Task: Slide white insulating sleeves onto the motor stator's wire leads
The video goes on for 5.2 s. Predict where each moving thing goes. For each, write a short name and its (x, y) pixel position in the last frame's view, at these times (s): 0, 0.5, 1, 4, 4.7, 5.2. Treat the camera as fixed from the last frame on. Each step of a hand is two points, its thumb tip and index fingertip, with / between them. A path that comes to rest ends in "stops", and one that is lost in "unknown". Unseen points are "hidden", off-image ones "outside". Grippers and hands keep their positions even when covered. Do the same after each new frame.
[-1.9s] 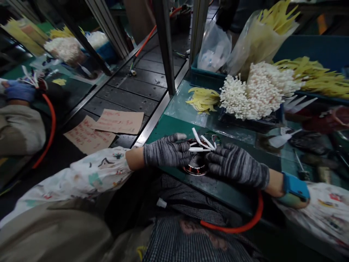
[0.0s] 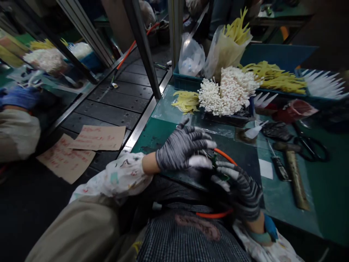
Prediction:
motor stator with orange cable: (190, 158) (179, 149) (181, 152) (185, 145) (186, 154) (188, 154)
left hand: (214, 163)/(213, 146) (208, 162)/(212, 158) (163, 131)/(169, 125) unknown
right hand: (217, 174)/(214, 169) (220, 164)/(224, 163) (199, 151)/(197, 146) (183, 153)/(183, 146) (188, 171)/(179, 169) (185, 171)/(179, 171)

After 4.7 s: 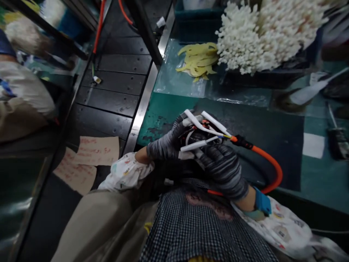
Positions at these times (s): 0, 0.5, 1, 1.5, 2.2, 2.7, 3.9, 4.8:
motor stator with orange cable: (197, 135) (201, 134) (208, 136) (211, 136) (225, 133) (228, 129) (210, 117) (209, 118)
left hand: (192, 160)/(197, 119) (190, 159)/(191, 124) (206, 155)/(208, 122) (212, 160)/(221, 122) (222, 147)/(231, 121) (221, 145)/(232, 117) (203, 135)/(220, 129) (219, 136)/(216, 130)
right hand: (201, 153)/(191, 151) (198, 153)/(190, 153) (218, 152)/(212, 138) (214, 144)/(227, 112) (232, 146)/(225, 135) (227, 140)/(221, 126) (274, 72)/(283, 69) unknown

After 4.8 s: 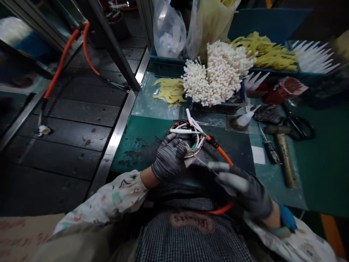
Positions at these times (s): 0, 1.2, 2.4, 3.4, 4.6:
motor stator with orange cable: (185, 139) (182, 139) (184, 138) (177, 138) (178, 140)
left hand: (194, 155)/(191, 150) (194, 155)/(193, 149) (182, 155)/(192, 150) (184, 155)/(178, 149) (181, 158)/(181, 145)

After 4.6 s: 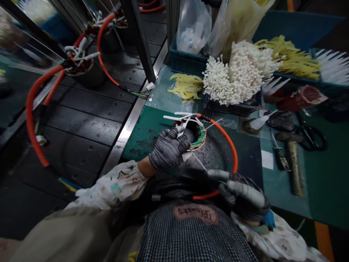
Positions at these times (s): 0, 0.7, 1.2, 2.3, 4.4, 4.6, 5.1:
motor stator with orange cable: (190, 134) (190, 135) (189, 135) (191, 134) hidden (193, 150) (197, 149)
small white glue bottle: (258, 122) (258, 122) (258, 122) (258, 122) (205, 170) (205, 169) (213, 170)
thin white cable tie: (214, 124) (214, 124) (214, 124) (214, 124) hidden (221, 170) hidden
thin white cable tie: (200, 162) hidden hidden hidden hidden (196, 182) (199, 180)
right hand: (223, 180)/(204, 175) (196, 134)/(191, 134) (193, 140)/(192, 138) (195, 143)/(192, 140) (199, 173)/(198, 162) (197, 171)/(195, 162) (207, 171)/(204, 163)

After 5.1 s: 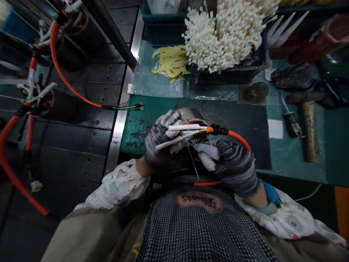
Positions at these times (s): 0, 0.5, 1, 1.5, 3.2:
motor stator with orange cable: (189, 132) (206, 122) (213, 115) (212, 114) (203, 122)
small white glue bottle: (208, 151) (226, 144) (234, 128) (243, 133) (269, 85)
thin white cable tie: (194, 163) (207, 158) (217, 151) (217, 150) (223, 142)
left hand: (185, 140)/(188, 124) (212, 122)/(217, 104) (218, 102)/(215, 99) (219, 102)/(211, 100) (208, 136)/(207, 98)
right hand: (201, 153)/(197, 146) (212, 145)/(214, 136) (223, 129)/(225, 121) (231, 134)/(228, 128) (229, 134)/(227, 129)

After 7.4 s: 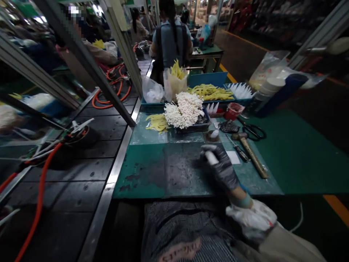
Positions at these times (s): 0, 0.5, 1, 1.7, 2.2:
small white glue bottle: (214, 134) (215, 134) (213, 140) (207, 146) (204, 146)
crumpled black rag: (228, 127) hidden hidden (229, 121) (213, 134)
right hand: (199, 158)/(192, 156) (211, 127)/(214, 128) unknown

